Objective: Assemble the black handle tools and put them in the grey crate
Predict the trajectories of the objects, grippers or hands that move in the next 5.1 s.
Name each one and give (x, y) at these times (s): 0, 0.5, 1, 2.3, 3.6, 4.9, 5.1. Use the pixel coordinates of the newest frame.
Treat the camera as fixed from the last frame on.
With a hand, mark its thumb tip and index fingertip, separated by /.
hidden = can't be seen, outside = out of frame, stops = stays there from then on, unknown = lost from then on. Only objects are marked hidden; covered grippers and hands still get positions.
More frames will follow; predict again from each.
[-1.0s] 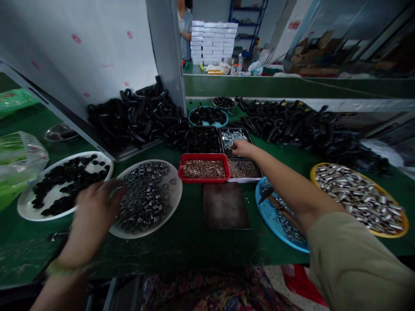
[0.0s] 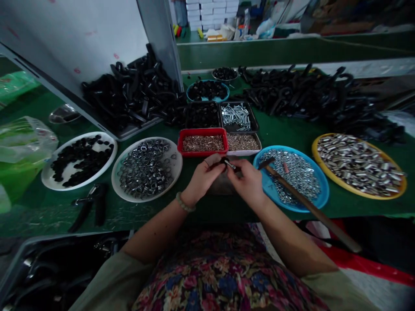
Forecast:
silver bolt: (231, 166) (223, 177) (206, 181) hidden (234, 172) (235, 174) (239, 174)
small black knob: (224, 161) (216, 180) (209, 184) (322, 198) (243, 180) (243, 181) (247, 181)
left hand: (227, 166)/(229, 158) (219, 184)/(222, 177) (198, 178)/(200, 173) (285, 188)/(291, 186) (228, 171)/(233, 155) (163, 126)/(164, 123) (168, 134)/(169, 129)
right hand: (229, 168)/(227, 165) (224, 179)/(223, 173) (214, 184)/(212, 181) (321, 200)/(322, 193) (241, 183)/(241, 177) (244, 182)/(242, 176) (249, 183)/(246, 177)

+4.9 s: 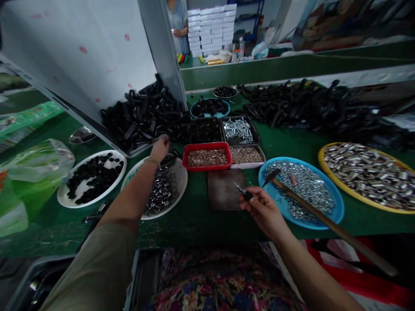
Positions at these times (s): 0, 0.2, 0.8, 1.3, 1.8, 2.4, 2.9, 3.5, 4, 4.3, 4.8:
wooden-handled hammer: (319, 215) (319, 215) (319, 215) (319, 215) (319, 215) (319, 215) (319, 215) (319, 215) (319, 215) (319, 215) (275, 202)
silver bolt: (239, 188) (243, 189) (233, 193) hidden hidden hidden hidden hidden hidden hidden hidden
small black knob: (248, 196) (252, 196) (239, 204) (243, 212) (248, 220) hidden hidden hidden hidden hidden hidden
straight black handle: (170, 157) (170, 160) (198, 182) (225, 202) (232, 210) (229, 195) (229, 195) (230, 195) (229, 195) (229, 193) (229, 191)
left hand: (169, 142)/(170, 139) (173, 150)/(174, 145) (213, 187)/(210, 174) (236, 210)/(234, 196) (246, 221)/(240, 198) (230, 202)/(234, 181) (228, 203)/(233, 187) (229, 203)/(229, 183) (230, 202)/(228, 183) (230, 201)/(227, 182) (231, 201)/(226, 180)
right hand: (249, 197)/(247, 191) (254, 198)/(251, 191) (242, 208)/(237, 200) (246, 227)/(234, 222) (251, 223)/(246, 207) (221, 162)/(221, 163) (216, 154)/(212, 153) (219, 156)/(218, 157) (236, 184)/(237, 186) (242, 188)/(240, 182) (266, 197)/(260, 186)

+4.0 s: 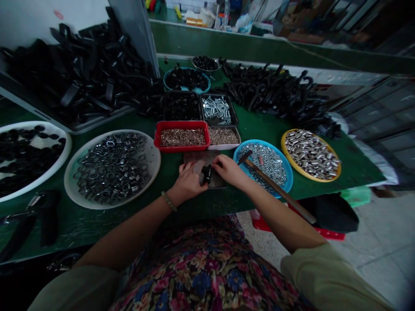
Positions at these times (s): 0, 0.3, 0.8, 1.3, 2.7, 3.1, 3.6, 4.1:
wooden-handled hammer: (271, 182) (271, 182) (248, 180) (261, 180) (279, 183) stops
straight black handle: (206, 175) (206, 173) (206, 172) (208, 175) (205, 160) (226, 184) (224, 178) (224, 151)
left hand: (206, 182)/(205, 163) (206, 182)/(204, 163) (206, 181)/(203, 161) (208, 177)/(213, 167) (217, 159)/(208, 149) (232, 187)/(231, 166) (237, 185)/(224, 154) (234, 155)/(227, 125)
right hand: (212, 164)/(214, 167) (218, 168)/(217, 162) (240, 176)/(235, 166) (247, 173)/(247, 162) unknown

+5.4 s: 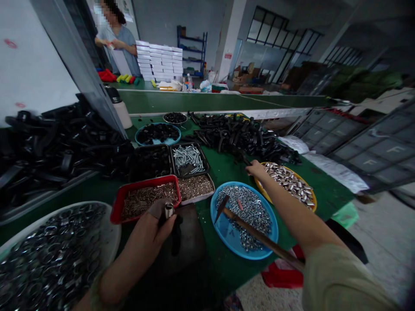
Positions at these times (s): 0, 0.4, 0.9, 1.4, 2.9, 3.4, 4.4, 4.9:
wooden-handled hammer: (261, 236) (261, 236) (261, 236) (261, 236) (261, 236) (248, 245) (209, 261) (241, 248)
straight black handle: (174, 229) (177, 247) (168, 265) (174, 251) (165, 252) (171, 248) (171, 245) (173, 235)
silver spring: (169, 210) (173, 220) (174, 236) (178, 237) (184, 237) (185, 235) (185, 235) (184, 218)
curved black handle: (245, 159) (241, 172) (212, 260) (206, 282) (170, 224) (177, 224) (173, 227) (188, 242)
left hand: (173, 214)/(174, 209) (179, 227)/(178, 229) (178, 250)/(183, 235) (179, 249)/(184, 236) (162, 205)/(164, 195) (168, 231)/(173, 211) (168, 256)/(169, 229) (172, 239)/(176, 240)
right hand: (245, 168)/(246, 165) (238, 166)/(238, 163) (183, 231)/(191, 244) (175, 240)/(180, 254) (189, 226)/(190, 226) (222, 222)/(224, 207) (200, 241)/(194, 224) (210, 202)/(210, 195)

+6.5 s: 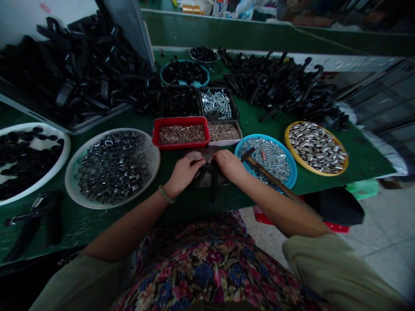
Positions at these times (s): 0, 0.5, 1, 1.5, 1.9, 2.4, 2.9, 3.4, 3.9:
wooden-handled hammer: (276, 181) (276, 181) (281, 186) (279, 186) (250, 177) (243, 175) (257, 178) (262, 185) (256, 187)
straight black handle: (200, 174) (205, 169) (204, 169) (206, 168) (204, 170) (201, 172) (198, 175) (203, 175) hidden
left hand: (204, 162)/(205, 163) (209, 167)/(206, 165) (210, 166)/(205, 166) (207, 171)/(208, 168) (206, 178)/(209, 169) (203, 174)/(205, 163) (222, 127)/(221, 130) (214, 158)/(215, 158) (212, 169)/(211, 166)
right hand: (216, 160)/(214, 160) (226, 165)/(221, 156) (265, 175)/(261, 169) (265, 176)/(263, 169) (242, 173)/(237, 159) (236, 173)/(231, 158) (247, 174)/(244, 159) (252, 175)/(249, 164) (246, 178)/(243, 167)

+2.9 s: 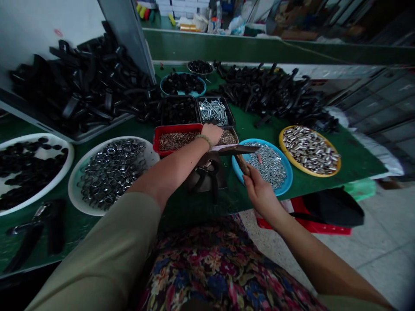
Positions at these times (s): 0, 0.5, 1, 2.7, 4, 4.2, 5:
wooden-handled hammer: (253, 180) (258, 186) (253, 189) (262, 178) stops
straight black handle: (198, 180) (202, 180) hidden (203, 179) (220, 167) (190, 175) hidden
silver spring: hidden hidden hidden (211, 164) (214, 160) (184, 165) hidden
curved black handle: (215, 181) (216, 181) (215, 181) (219, 181) (230, 167) (201, 172) hidden
left hand: (219, 134)/(219, 136) (213, 163)/(213, 163) (210, 173)/(210, 171) (57, 153)/(54, 153) (196, 187)/(200, 178) (194, 188)/(193, 173) unknown

